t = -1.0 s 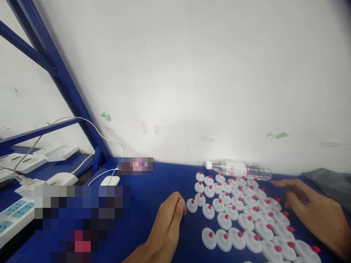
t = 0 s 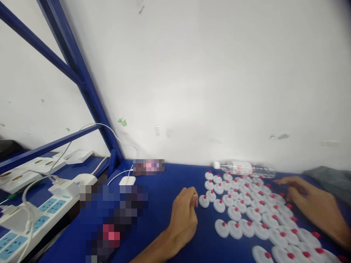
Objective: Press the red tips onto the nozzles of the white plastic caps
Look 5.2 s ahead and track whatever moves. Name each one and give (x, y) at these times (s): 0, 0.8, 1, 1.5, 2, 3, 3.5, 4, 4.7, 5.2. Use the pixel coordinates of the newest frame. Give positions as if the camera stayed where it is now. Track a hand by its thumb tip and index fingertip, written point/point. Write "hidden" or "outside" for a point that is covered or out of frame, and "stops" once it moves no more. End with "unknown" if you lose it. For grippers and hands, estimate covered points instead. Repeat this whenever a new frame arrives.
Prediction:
white plastic cap: hidden (232, 237) (231, 252) (233, 259) outside outside stops
white plastic cap: (222, 229) (222, 229) (222, 229) (222, 229) (222, 229) (220, 233) (228, 241) (223, 238) (230, 241) (224, 245)
small red tip: hidden (212, 213) (212, 229) hidden hidden hidden hidden hidden (198, 213) (198, 213)
small red tip: (224, 224) (224, 224) (224, 224) (224, 224) (224, 224) (221, 228) (219, 239) hidden hidden (194, 208)
left hand: (195, 191)/(197, 206) (223, 218)/(225, 216) (222, 232)/(222, 233) (219, 228)/(212, 249) (194, 198)/(188, 209) (198, 213)/(200, 212) (222, 245)/(217, 242) (218, 229)/(211, 246) (189, 204)/(192, 205) (189, 211)/(195, 207)
right hand: (288, 185)/(279, 181) (225, 248)/(221, 204) (212, 245)/(206, 210) (212, 248)/(206, 242) outside/(209, 256) (227, 231)/(219, 230) (229, 245)/(221, 240) (226, 250)/(218, 228) (233, 243)/(226, 241) (239, 224)/(234, 221)

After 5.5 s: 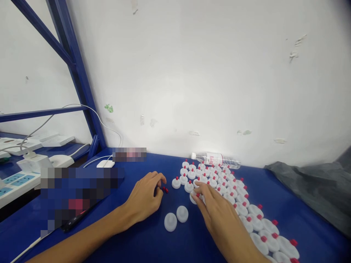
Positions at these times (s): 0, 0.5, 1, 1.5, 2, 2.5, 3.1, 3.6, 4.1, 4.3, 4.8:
white plastic cap: (194, 197) (188, 209) (183, 207) (201, 200) (188, 204) (187, 205) (191, 199) (189, 210) stops
white plastic cap: (201, 192) (201, 192) (201, 192) (201, 192) (201, 192) hidden hidden (198, 192) (190, 196) (181, 211) (181, 207)
small red tip: (198, 194) (180, 213) (172, 202) (165, 194) (161, 189) hidden hidden hidden hidden hidden hidden
small red tip: hidden hidden hidden hidden hidden hidden hidden hidden (187, 190) (175, 206) hidden
left hand: (156, 189)/(165, 186) (179, 214)/(179, 214) (172, 196)/(167, 212) (161, 181)/(161, 186) (160, 190)/(166, 187) (161, 182)/(165, 184) (163, 183)/(167, 187) (163, 183)/(167, 187) (172, 200)/(176, 193) (178, 215)/(177, 210) (170, 194)/(162, 211)
right hand: (196, 196)/(194, 198) (189, 210)/(183, 208) (187, 210)/(183, 194) (197, 196)/(193, 195) (192, 202)/(189, 199) (197, 196)/(194, 189) (197, 196)/(193, 196) (198, 194)/(195, 187) (195, 204)/(184, 198) (186, 217)/(178, 216) (190, 213)/(183, 205)

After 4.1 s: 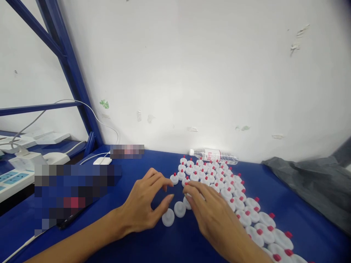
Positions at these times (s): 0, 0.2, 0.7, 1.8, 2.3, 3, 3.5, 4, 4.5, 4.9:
white plastic cap: (188, 192) (179, 207) (178, 203) (189, 192) hidden hidden (188, 195) stops
white plastic cap: (186, 182) (186, 182) (186, 182) (186, 182) (185, 181) (180, 197) (185, 188) (189, 181) (188, 185) (188, 185)
white plastic cap: (174, 179) (174, 179) (174, 179) (174, 179) (174, 179) (174, 179) (174, 179) (174, 179) (176, 185) (176, 193)
small red tip: (185, 186) (172, 202) hidden hidden hidden hidden hidden hidden hidden hidden
left hand: (170, 196)/(173, 189) (176, 210)/(175, 205) (168, 190)/(159, 207) (160, 180)/(160, 185) (160, 176)/(163, 180) (164, 186)/(158, 200) (155, 171)/(155, 176) (161, 178)/(163, 174) (167, 193)/(182, 182) (170, 194)/(183, 188)
right hand: (193, 199)/(182, 194) (184, 213)/(176, 211) (188, 209)/(181, 201) (194, 194)/(184, 186) (186, 193)/(182, 180) (190, 201)/(184, 204) (199, 193)/(187, 181) (199, 197)/(186, 180) (202, 189)/(191, 180) (202, 189)/(193, 179)

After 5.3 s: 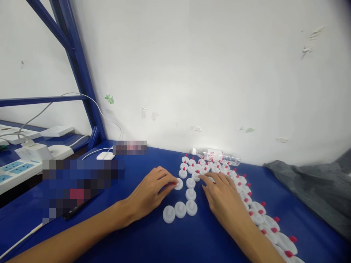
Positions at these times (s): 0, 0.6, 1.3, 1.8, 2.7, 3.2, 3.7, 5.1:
white plastic cap: (178, 184) (184, 194) (202, 177) (182, 193) (178, 194) stops
white plastic cap: (183, 173) (183, 173) (183, 173) (183, 173) (183, 166) (176, 182) (184, 167) hidden
white plastic cap: hidden (196, 176) hidden hidden hidden hidden hidden (179, 180)
small red tip: hidden (185, 169) (185, 169) (185, 169) (174, 175) (167, 179) hidden hidden
left hand: (174, 185)/(178, 184) (178, 196)/(178, 196) (159, 162)/(156, 174) (160, 173)/(164, 174) (162, 169)/(167, 172) (170, 181)/(168, 186) (157, 161)/(152, 174) (173, 182)/(170, 188)
right hand: (208, 184)/(199, 176) (186, 203)/(181, 187) (203, 183)/(198, 174) (188, 194)/(181, 190) (179, 173)/(177, 164) (177, 187)/(171, 177) (189, 174)/(182, 170) (178, 185)/(172, 174)

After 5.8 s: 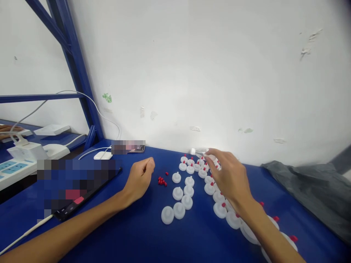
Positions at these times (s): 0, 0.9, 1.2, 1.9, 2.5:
white plastic cap: (213, 162) (183, 173) (183, 173) hidden hidden
white plastic cap: (190, 169) (190, 169) (186, 172) (176, 181) (173, 181)
small red tip: (191, 165) hidden hidden (169, 180) hidden
left hand: (153, 160)/(149, 174) (159, 172)/(163, 173) (159, 172)/(163, 171) (172, 184)/(168, 186) (169, 174)/(159, 188)
right hand: (206, 159)/(203, 156) (192, 170)/(187, 163) (189, 174)/(187, 166) (176, 187)/(174, 189) (177, 185)/(171, 189)

